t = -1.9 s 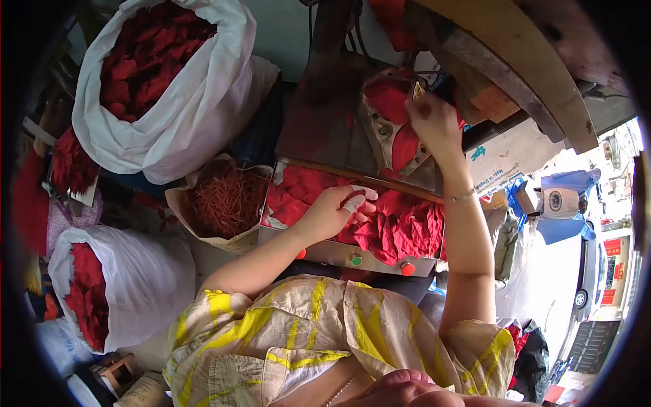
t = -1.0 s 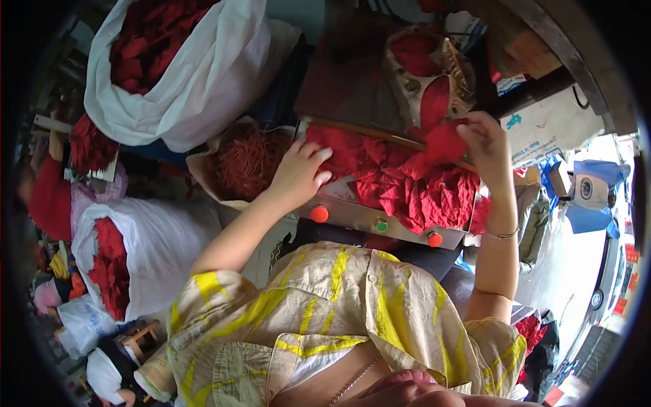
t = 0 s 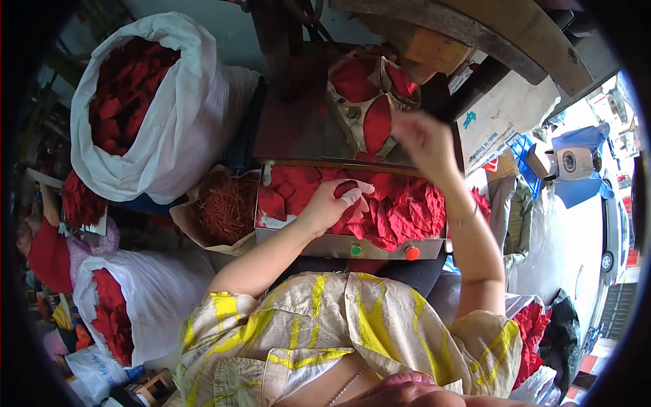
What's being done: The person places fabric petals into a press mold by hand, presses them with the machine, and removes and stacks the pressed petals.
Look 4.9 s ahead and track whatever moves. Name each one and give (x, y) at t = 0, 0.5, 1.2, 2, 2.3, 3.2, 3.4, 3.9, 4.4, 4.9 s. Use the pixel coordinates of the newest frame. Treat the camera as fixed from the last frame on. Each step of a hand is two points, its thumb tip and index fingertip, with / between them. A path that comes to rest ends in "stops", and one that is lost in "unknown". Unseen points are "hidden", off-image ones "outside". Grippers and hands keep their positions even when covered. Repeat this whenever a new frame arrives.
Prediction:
red fabric petal: (348, 191) (388, 179) (409, 94) (409, 93) (409, 93) (409, 93) (409, 93) hidden hidden hidden
red fabric petal: hidden (353, 196) (344, 107) (358, 74) (366, 70) (356, 79) (356, 79) hidden hidden hidden
pressed red petal cluster: hidden hidden hidden hidden (473, 143) (446, 206) (446, 206) (446, 206) (438, 236) (423, 237)
left hand: (358, 193)/(370, 189) (373, 199)/(370, 184) (390, 107)/(393, 85) (350, 86)/(350, 72) (373, 92)/(396, 84) (312, 234)/(323, 215) (315, 232)/(322, 214) (317, 232)/(324, 215) (379, 195)/(377, 175) (410, 215)/(405, 204)
right hand: (393, 133)/(395, 123) (406, 171)/(411, 166) (407, 96)/(396, 86) (417, 37)/(408, 33) (514, 178)/(511, 168) (424, 233)/(425, 233) (418, 228)/(420, 228) (417, 228)/(420, 230) (470, 233)/(462, 239) (441, 231)/(447, 223)

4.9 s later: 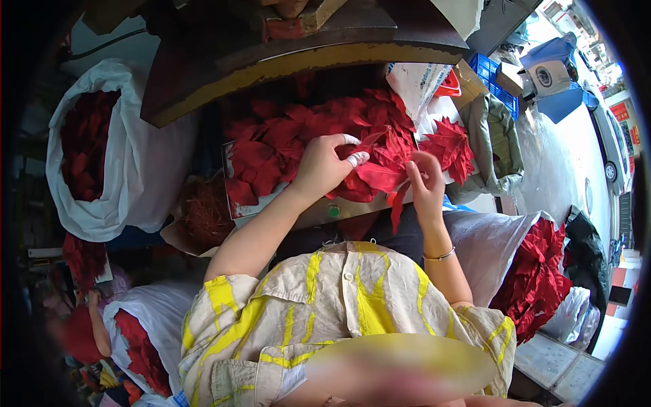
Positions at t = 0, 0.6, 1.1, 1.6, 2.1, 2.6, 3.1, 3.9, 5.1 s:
pressed red petal cluster: (387, 175) (358, 171) (353, 169) (359, 146) (371, 161) (396, 171) (459, 146) (442, 145) hidden
left hand: (364, 156)/(357, 147) (348, 160)/(338, 150) (321, 136)/(316, 121) (347, 135)/(347, 133) (368, 144)/(366, 144) (374, 173)/(374, 164) (287, 160)/(281, 157) (301, 174)/(303, 160) (319, 138)/(311, 129)
right hand: (406, 164)/(411, 155) (415, 164)/(415, 166) (366, 163)/(370, 159) (352, 159)/(364, 158) (361, 173)/(373, 174) (389, 137)/(382, 129) (491, 131)/(485, 129) (375, 143)/(380, 132) (304, 26)/(307, 16)

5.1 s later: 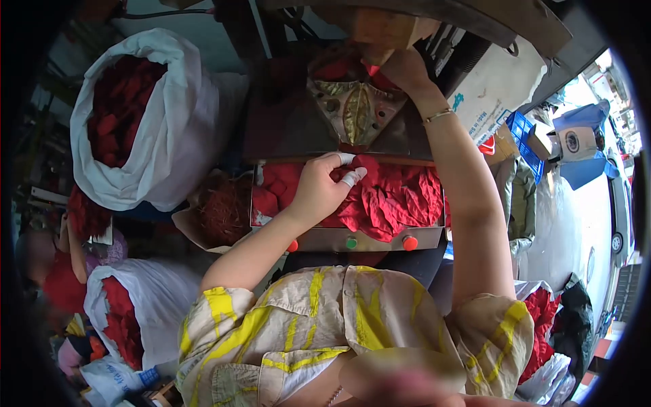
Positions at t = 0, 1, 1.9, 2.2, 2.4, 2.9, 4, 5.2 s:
red fabric petal: (364, 168) (353, 113) stops
red fabric petal: hidden (419, 83) (420, 65) (421, 66) (418, 66) (325, 65) (321, 72) (334, 69)
red fabric petal: hidden hidden (318, 150) (324, 160) (322, 150) (324, 150) (327, 170) (377, 70)
left hand: (362, 176)/(356, 165) (338, 125)/(344, 97) (338, 148)/(344, 146) (344, 157)/(350, 153) (339, 151)/(343, 146) (331, 151)/(335, 132) (339, 165)/(349, 161) (373, 158)/(372, 153)
right hand: (368, 57)/(373, 46) (430, 98)/(423, 88) (370, 23)/(369, 20) (358, 28)/(353, 37) (364, 22)/(359, 28) (344, 50)/(354, 51) (333, 85)/(334, 76) (383, 127)/(384, 117)

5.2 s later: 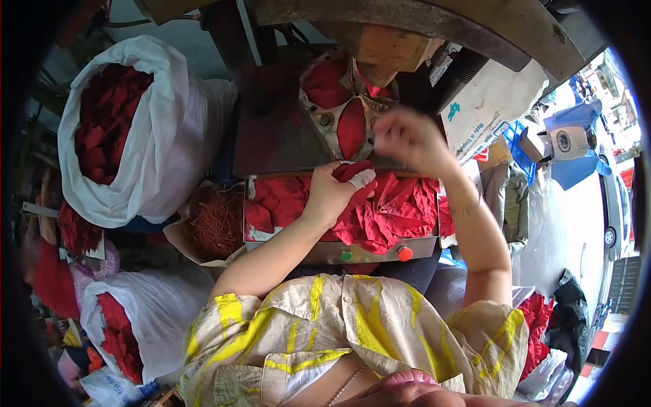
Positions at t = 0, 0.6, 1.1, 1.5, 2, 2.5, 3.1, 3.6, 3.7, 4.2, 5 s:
red fabric petal: (374, 83) (384, 100) (384, 92) (384, 92) (384, 92) hidden hidden hidden hidden hidden hidden
red fabric petal: (354, 177) (331, 134) (306, 66) (328, 84) (328, 84) hidden hidden hidden hidden hidden hidden
pressed red petal cluster: hidden hidden hidden (384, 124) (389, 210) (389, 210) (389, 210) (389, 210) (389, 210) (397, 199) (381, 201)
left hand: (369, 175)/(368, 169) (362, 119)/(369, 94) (307, 85)/(300, 83) (302, 176)/(308, 152) (306, 238)/(309, 221) (308, 236)/(311, 222) (353, 254)/(357, 244) (221, 208)/(216, 200) (265, 216)/(263, 211) (385, 208)/(387, 209) (356, 204)/(354, 197)
right hand: (380, 144)/(381, 133) (384, 92)/(377, 89) (369, 41)/(362, 41) (434, 110)/(423, 107) (406, 231)/(407, 232) (405, 232)/(407, 232) (350, 265)/(348, 267) (486, 196)/(487, 192) (481, 194)/(486, 189) (402, 208)/(407, 199) (362, 215)/(360, 214)

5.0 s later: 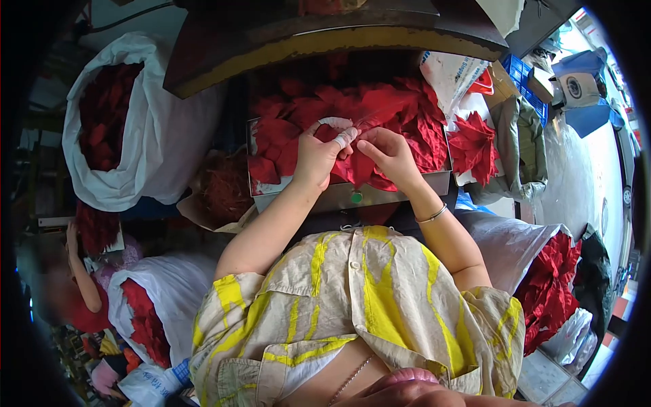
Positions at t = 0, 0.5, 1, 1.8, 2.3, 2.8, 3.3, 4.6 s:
pressed red petal cluster: (374, 122) (332, 108) (329, 128) (303, 164) (338, 130) (371, 129) (371, 140) hidden
red fabric petal: hidden hidden hidden hidden hidden hidden (351, 184) (315, 12)
left hand: (351, 132)/(348, 126) (310, 139)/(305, 133) (329, 153)/(321, 144) (318, 155)/(303, 145) (324, 162)/(312, 151) (204, 184)/(196, 177) (339, 185)/(341, 178) (313, 156)/(323, 142)
right hand: (359, 143)/(358, 144) (364, 123)/(370, 116) (346, 144)/(350, 136) (324, 161)/(317, 144) (332, 155)/(333, 157) (384, 150)/(391, 150) (371, 188)/(370, 186) (327, 1)/outside

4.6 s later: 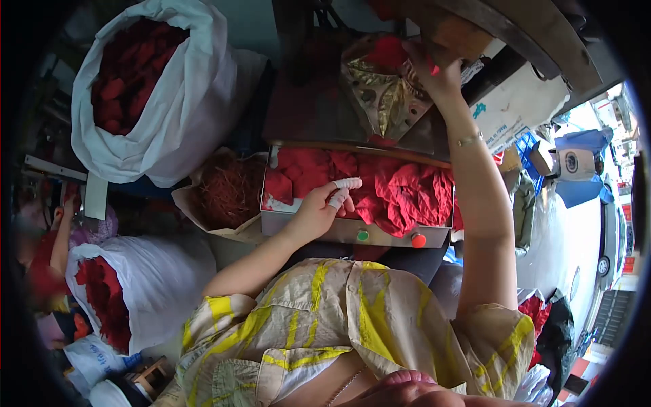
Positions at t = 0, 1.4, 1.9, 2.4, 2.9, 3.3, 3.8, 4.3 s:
red fabric petal: (389, 53) (366, 55) stops
red fabric petal: hidden (418, 204) (384, 186) (399, 179) (416, 175) (386, 175) (393, 109) (389, 111)
left hand: (346, 193)/(358, 181) (415, 198)/(413, 191) (382, 173)/(382, 178) (386, 170)/(380, 166) (390, 176)/(382, 169) (387, 168)/(382, 158) (393, 104)/(386, 74) (381, 182)/(391, 157)
right hand: (404, 48)/(413, 43) (436, 192)/(444, 199) (389, 180)/(394, 186) (418, 168)/(423, 178) (442, 167)/(440, 169) (402, 191)/(396, 184) (430, 188)/(425, 177) (416, 29)/(415, 24)

